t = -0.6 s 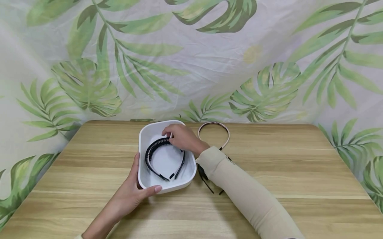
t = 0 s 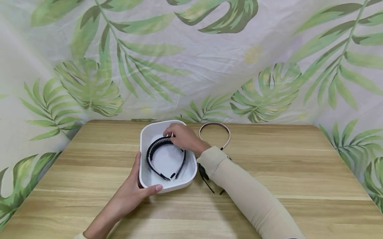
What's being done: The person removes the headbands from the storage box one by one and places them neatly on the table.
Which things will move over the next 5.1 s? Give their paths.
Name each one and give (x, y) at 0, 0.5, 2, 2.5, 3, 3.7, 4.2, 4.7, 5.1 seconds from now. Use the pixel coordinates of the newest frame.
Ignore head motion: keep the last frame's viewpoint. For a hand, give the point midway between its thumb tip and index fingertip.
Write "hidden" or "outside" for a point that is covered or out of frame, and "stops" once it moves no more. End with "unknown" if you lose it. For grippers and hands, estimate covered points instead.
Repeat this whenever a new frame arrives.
thin black headband: (166, 156) (167, 155) (168, 145) (174, 141) (183, 137) (210, 130) (227, 130) (242, 132) (246, 134)
right hand: (161, 137) (161, 136) (166, 127) (171, 123) (180, 120) (206, 114) (224, 115) (237, 117) (240, 119)

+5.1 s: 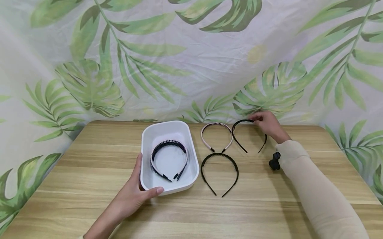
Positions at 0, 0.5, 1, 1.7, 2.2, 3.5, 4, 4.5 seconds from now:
right hand: (243, 120) (244, 122) (246, 125) (246, 125) (247, 124) (246, 123) (241, 126) (230, 128)

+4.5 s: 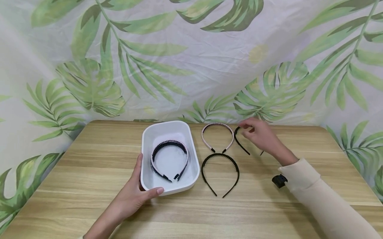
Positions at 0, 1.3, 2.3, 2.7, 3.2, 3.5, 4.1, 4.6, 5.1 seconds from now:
right hand: (231, 128) (192, 134) (171, 139) (166, 139) (163, 138) (161, 137) (161, 138) stops

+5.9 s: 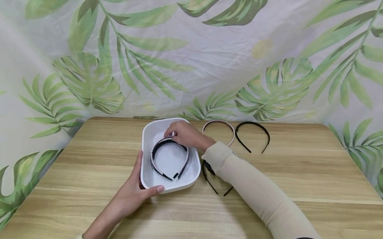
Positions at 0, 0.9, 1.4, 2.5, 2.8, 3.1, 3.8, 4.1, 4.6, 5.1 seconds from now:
pink headband with black teeth: (169, 156) (170, 154) (171, 149) (194, 145) (207, 146) (218, 149) (242, 157) (252, 163) (262, 171) (264, 177)
right hand: (163, 137) (163, 134) (166, 129) (189, 123) (201, 125) (212, 127) (235, 135) (245, 140) (254, 149) (255, 154)

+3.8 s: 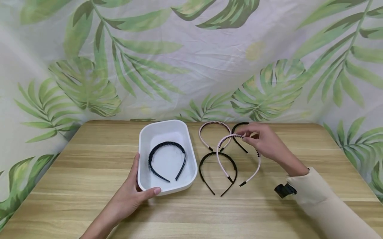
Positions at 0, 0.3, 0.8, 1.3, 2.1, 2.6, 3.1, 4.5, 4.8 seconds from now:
pink headband with black teeth: (239, 157) (248, 163) (259, 171) (261, 176) stops
right hand: (231, 136) (241, 141) (250, 149) (251, 155) stops

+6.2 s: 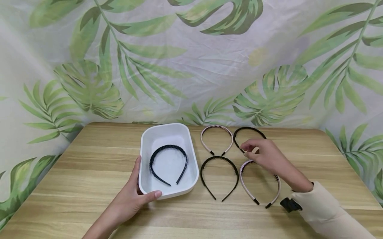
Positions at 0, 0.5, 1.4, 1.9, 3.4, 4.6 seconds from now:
right hand: (234, 151) (218, 149) (187, 146) (173, 145) (159, 143) (161, 144)

